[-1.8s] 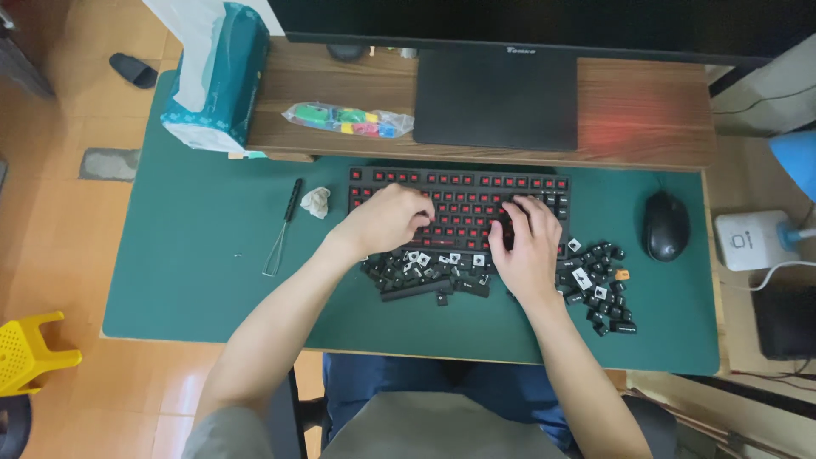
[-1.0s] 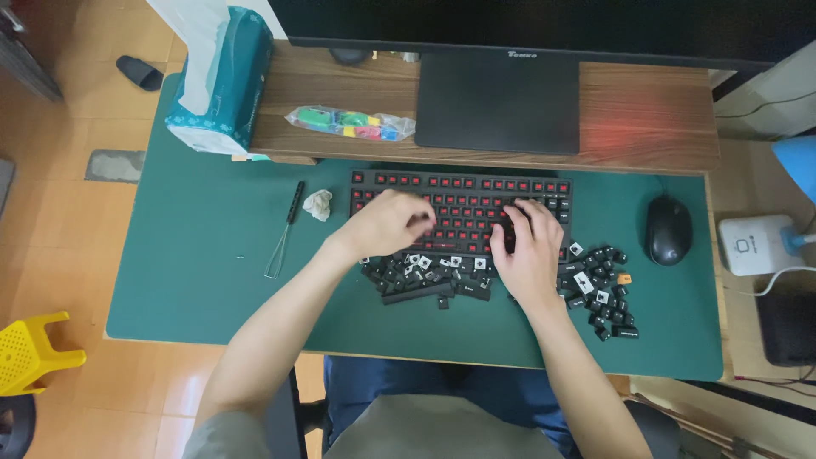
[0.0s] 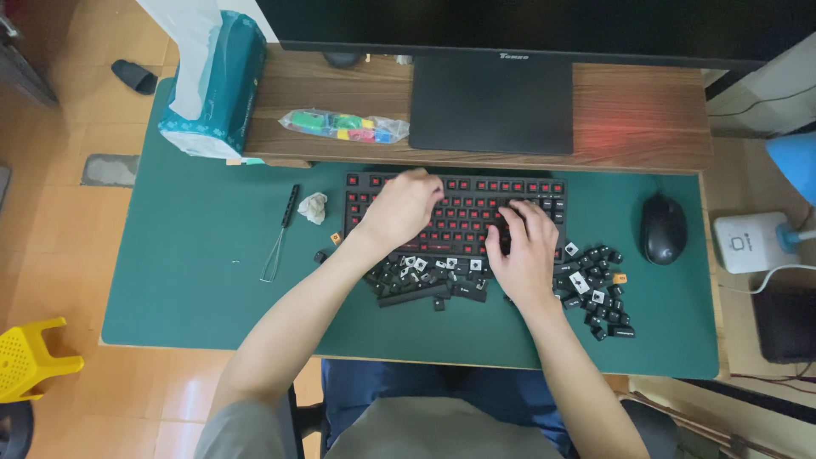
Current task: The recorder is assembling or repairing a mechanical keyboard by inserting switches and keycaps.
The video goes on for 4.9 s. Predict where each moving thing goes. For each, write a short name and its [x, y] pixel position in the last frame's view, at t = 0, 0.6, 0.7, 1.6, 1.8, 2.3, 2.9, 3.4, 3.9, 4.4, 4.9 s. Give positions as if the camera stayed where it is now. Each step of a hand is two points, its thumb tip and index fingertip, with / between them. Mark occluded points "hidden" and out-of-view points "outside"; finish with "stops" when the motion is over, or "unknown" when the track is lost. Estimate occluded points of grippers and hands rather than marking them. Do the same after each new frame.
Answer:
left hand: [436, 196]/[436, 199] [449, 205]/[450, 209] [450, 195]/[449, 200] [461, 207]/[461, 213] [465, 206]/[467, 213] [466, 213]/[466, 219] [484, 196]/[487, 201] [488, 207]/[489, 212] [496, 221]/[494, 227] [497, 215]/[498, 216] [472, 196]/[474, 199]
right hand: [493, 226]/[502, 209] [492, 228]/[500, 210] [492, 228]/[500, 209] [493, 228]/[500, 210] [493, 228]/[500, 209] [494, 227]/[501, 210] [518, 225]/[509, 211] stops

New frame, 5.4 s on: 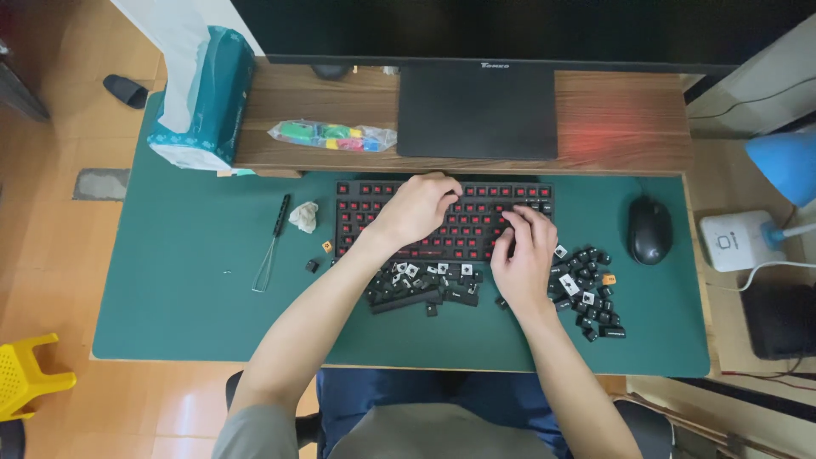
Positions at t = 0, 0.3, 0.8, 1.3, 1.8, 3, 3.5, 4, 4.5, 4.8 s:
left hand: [454, 194]/[457, 200] [452, 201]/[452, 208] [453, 210]/[454, 217] [453, 214]/[459, 217] [414, 203]/[427, 202] [361, 202]/[369, 209] [497, 203]/[504, 209] [503, 206]/[508, 214] [331, 205]/[331, 197] [391, 232]/[383, 234]
right hand: [510, 228]/[504, 215] [509, 228]/[503, 215] [510, 227]/[504, 215] [510, 229]/[504, 216] [510, 229]/[504, 215] [520, 232]/[518, 216] [524, 231]/[521, 214] [533, 231]/[532, 213] [469, 235]/[496, 205] [431, 270]/[432, 245]

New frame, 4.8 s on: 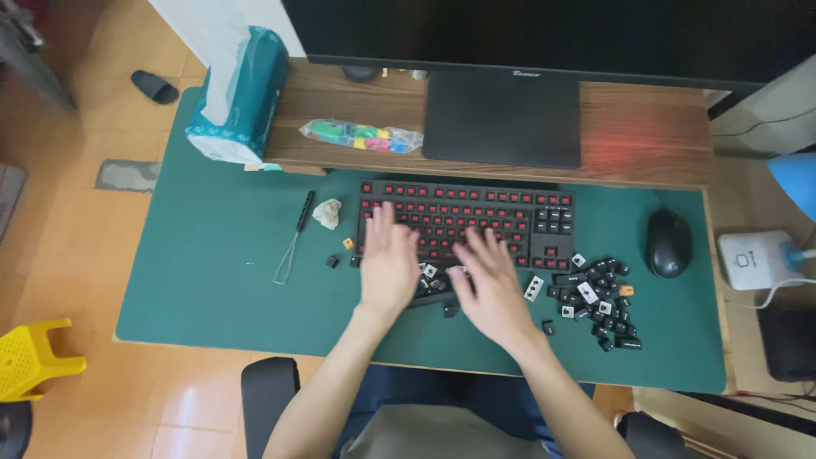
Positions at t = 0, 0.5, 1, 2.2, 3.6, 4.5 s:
left hand: [415, 233]/[406, 234] [363, 239]/[363, 233] [400, 236]/[402, 232] [394, 244]/[392, 244] [388, 219]/[387, 219] [360, 234]/[366, 228]
right hand: [453, 272]/[454, 247] [499, 255]/[496, 245] stops

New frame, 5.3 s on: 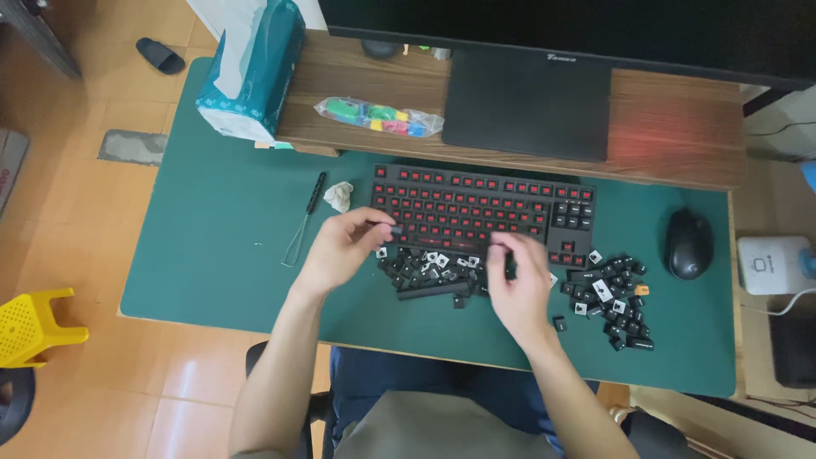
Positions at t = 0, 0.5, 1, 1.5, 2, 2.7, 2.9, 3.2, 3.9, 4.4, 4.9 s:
small black cleaning brush: [386, 228] [426, 243] [345, 227] [318, 220] [327, 220] hidden hidden hidden hidden hidden hidden
left hand: [386, 230]/[393, 222] [420, 245]/[424, 236] [336, 225]/[340, 219] [309, 225]/[311, 219] [321, 225]/[323, 218] [402, 237]/[410, 234] [374, 233]/[381, 230] [461, 250]/[474, 243] [363, 233]/[372, 226] [513, 254]/[523, 250] [372, 225]/[379, 224]
right hand: [497, 245]/[491, 236] [440, 247]/[433, 244] [449, 233]/[440, 239] [337, 200]/[350, 200] [356, 198]/[359, 200] [524, 243]/[521, 233] [540, 251]/[538, 241] [543, 252]/[541, 244] [552, 252]/[546, 246] stops

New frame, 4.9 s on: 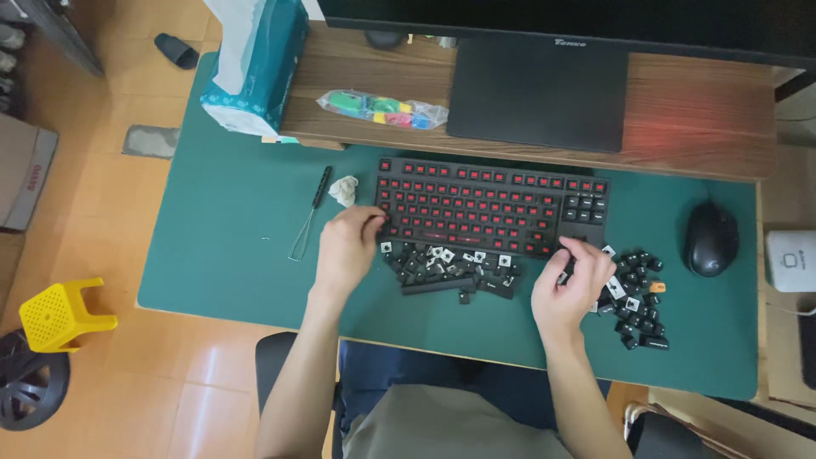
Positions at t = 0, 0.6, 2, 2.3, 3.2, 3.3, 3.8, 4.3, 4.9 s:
left hand: [377, 218]/[383, 218] [400, 234]/[405, 235] [460, 254]/[478, 255] [411, 245]/[423, 243] [558, 229]/[557, 237] [560, 213]/[562, 220] [560, 193]/[555, 195] [463, 181]/[457, 187] [382, 170]/[378, 172]
right hand: [566, 249]/[561, 241] [567, 249]/[564, 244] [585, 249]/[582, 236] [599, 252]/[601, 240] [607, 252]/[610, 242] [607, 252]/[610, 242] [603, 252]/[605, 242] stops

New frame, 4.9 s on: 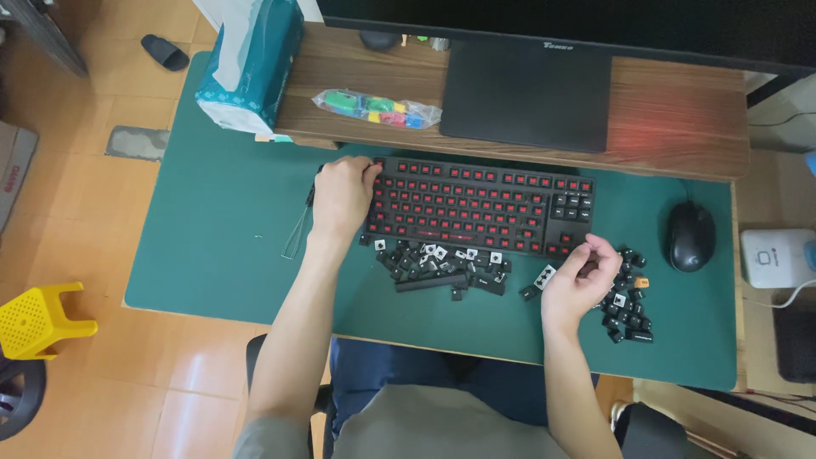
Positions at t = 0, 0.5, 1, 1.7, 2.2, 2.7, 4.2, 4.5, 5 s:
small black cleaning brush: hidden hidden hidden hidden hidden hidden [364, 190] [339, 203] [342, 215]
left hand: [376, 169]/[372, 172] [407, 182]/[408, 182] [407, 175]/[403, 178] [407, 184]/[409, 185] [400, 180]/[404, 180] [395, 202]/[400, 203] [371, 191]/[380, 187] [332, 205]/[336, 200] [338, 218]/[340, 212]
right hand: [585, 247]/[588, 239] [584, 248]/[586, 240] [584, 249]/[586, 241] [585, 248]/[586, 240] [583, 249]/[585, 241] [581, 249]/[584, 240] [581, 249]/[583, 240] [541, 228]/[546, 218] [403, 223]/[396, 205]

